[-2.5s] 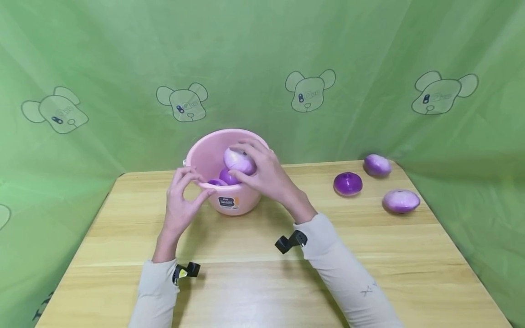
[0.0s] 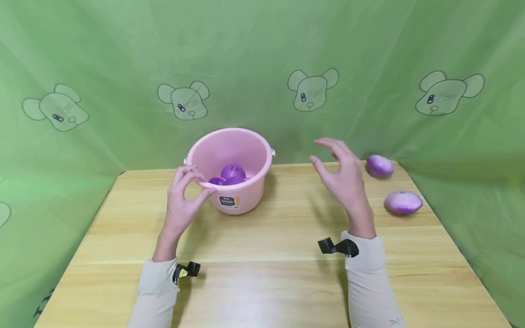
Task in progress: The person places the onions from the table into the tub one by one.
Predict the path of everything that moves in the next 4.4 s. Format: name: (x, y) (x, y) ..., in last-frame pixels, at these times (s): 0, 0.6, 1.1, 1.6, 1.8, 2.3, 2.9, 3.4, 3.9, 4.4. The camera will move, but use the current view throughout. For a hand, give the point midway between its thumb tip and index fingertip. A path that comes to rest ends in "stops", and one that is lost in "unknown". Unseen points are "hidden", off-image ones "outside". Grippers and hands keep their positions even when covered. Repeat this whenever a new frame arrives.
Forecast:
right hand: (325, 150) (345, 151) (351, 153) (351, 158) (349, 161) (346, 168) (349, 172) (348, 178) stops

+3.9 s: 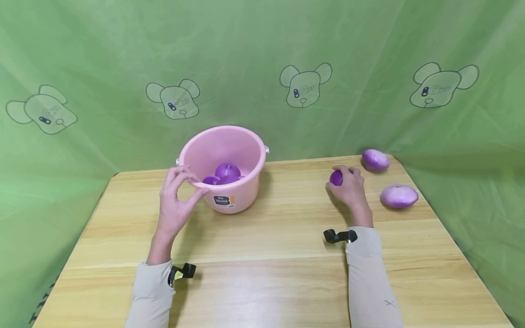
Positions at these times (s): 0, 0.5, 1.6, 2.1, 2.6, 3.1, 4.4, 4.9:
dark purple onion: (343, 179) (342, 178) (340, 171) (337, 166) (336, 163) (334, 160) (325, 158) (315, 158)
right hand: (343, 176) (344, 175) (341, 167) (338, 161) (336, 158) (332, 155) (322, 153) (313, 155)

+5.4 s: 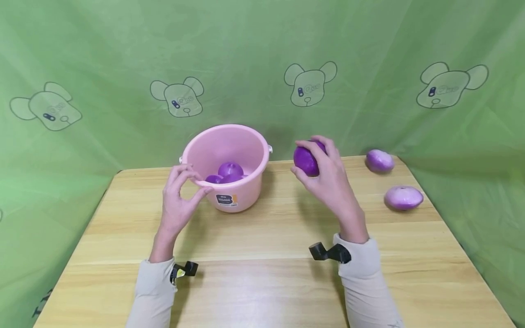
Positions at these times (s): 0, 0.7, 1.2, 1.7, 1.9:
dark purple onion: (309, 158) (290, 156) (276, 150) (259, 145) (254, 144)
right hand: (307, 156) (287, 155) (274, 150) (257, 143) (252, 142)

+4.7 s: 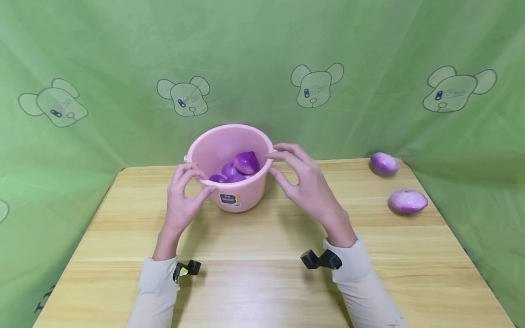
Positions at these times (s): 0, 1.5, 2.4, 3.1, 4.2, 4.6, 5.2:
right hand: (283, 164) (343, 152) (381, 149) (414, 155) (423, 170) (417, 174) (412, 181)

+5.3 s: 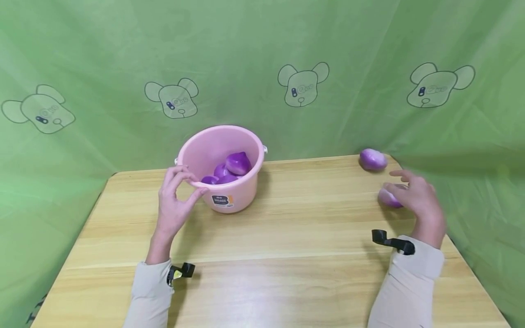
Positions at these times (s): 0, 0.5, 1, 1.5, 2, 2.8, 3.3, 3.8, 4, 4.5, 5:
pale purple onion: (395, 196) (395, 196) (390, 199) (390, 198) (393, 191) (394, 185) (391, 183) (378, 180) (374, 178) (368, 176) (360, 173)
right hand: (399, 176) (397, 183) (391, 194) (391, 193) (392, 187) (395, 181) (390, 178) (382, 175) (380, 175) (373, 171) (366, 170)

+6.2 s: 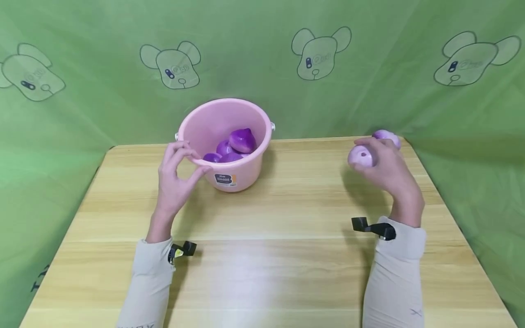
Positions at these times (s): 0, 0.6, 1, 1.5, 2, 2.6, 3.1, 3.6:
pale purple onion: (363, 158) (359, 157) (352, 157) (345, 155) (338, 152) (329, 151) (313, 149) (294, 140)
right hand: (366, 155) (361, 155) (354, 153) (347, 152) (342, 150) (331, 148) (316, 147) (297, 137)

